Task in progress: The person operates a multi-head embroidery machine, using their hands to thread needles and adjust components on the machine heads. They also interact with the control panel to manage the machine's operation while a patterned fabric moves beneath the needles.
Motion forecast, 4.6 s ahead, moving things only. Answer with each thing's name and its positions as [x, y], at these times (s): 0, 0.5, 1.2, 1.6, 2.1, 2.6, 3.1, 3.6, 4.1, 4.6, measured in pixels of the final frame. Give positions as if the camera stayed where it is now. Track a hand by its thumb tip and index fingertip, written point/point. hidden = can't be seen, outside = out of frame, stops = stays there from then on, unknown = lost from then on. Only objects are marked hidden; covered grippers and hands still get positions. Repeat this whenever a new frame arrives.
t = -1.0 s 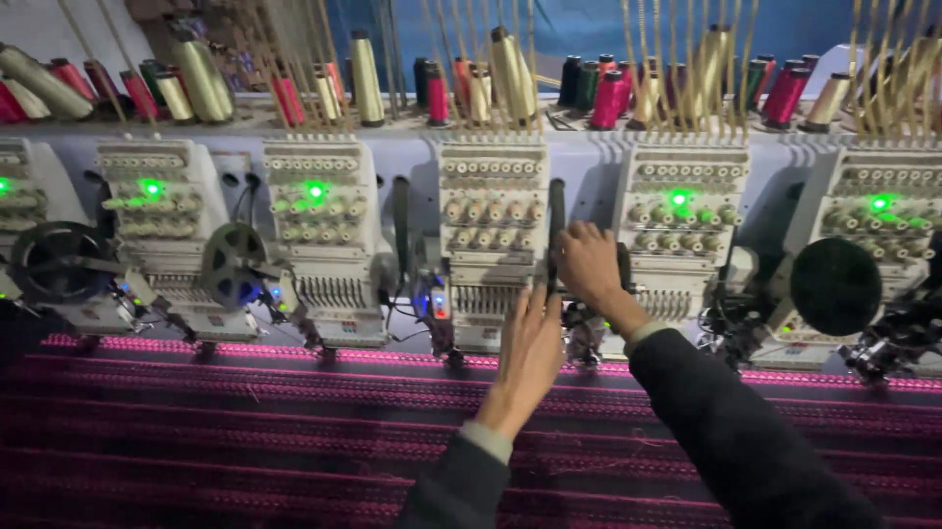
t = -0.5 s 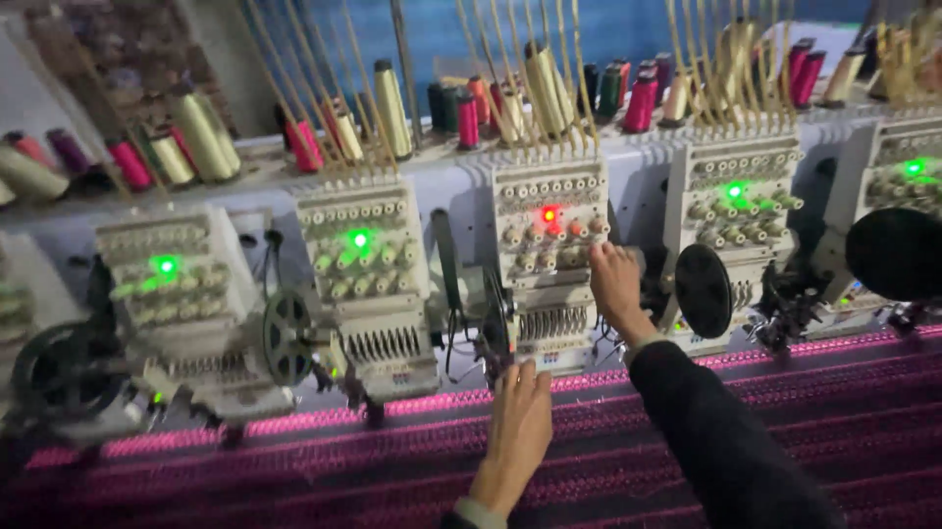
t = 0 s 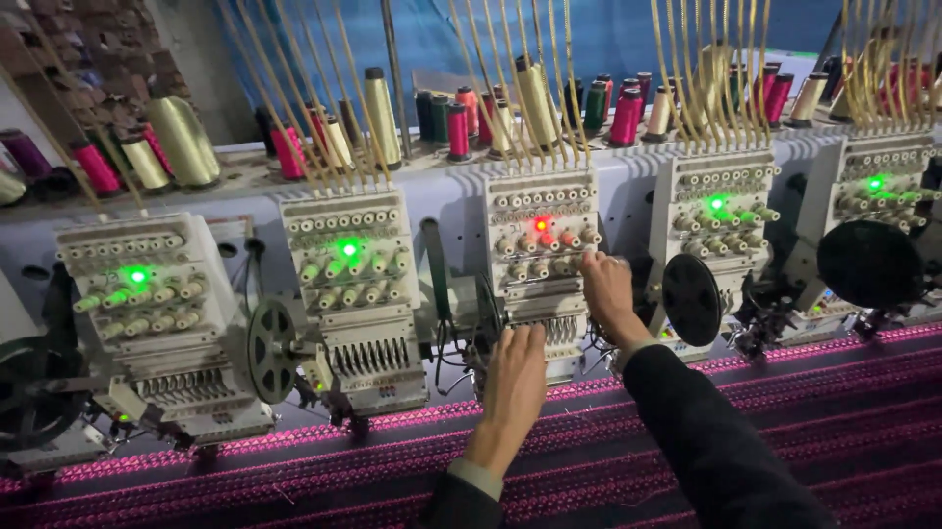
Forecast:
left hand: [534, 359]/[540, 333] [528, 355]/[533, 329] [511, 350]/[526, 321] [511, 355]/[527, 322] [528, 355]/[534, 326] [548, 389]/[548, 338] [556, 414]/[559, 354] [566, 427]/[568, 372] [570, 447]/[571, 393] [537, 469]/[523, 413]
right hand: [583, 263]/[587, 264] [572, 273]/[568, 263] [544, 188]/[547, 192] [546, 193]/[537, 184] [548, 264]/[542, 236] [555, 338]/[556, 315] [557, 377]/[561, 342] [575, 417]/[566, 369] [576, 431]/[566, 384] [524, 465]/[524, 412]

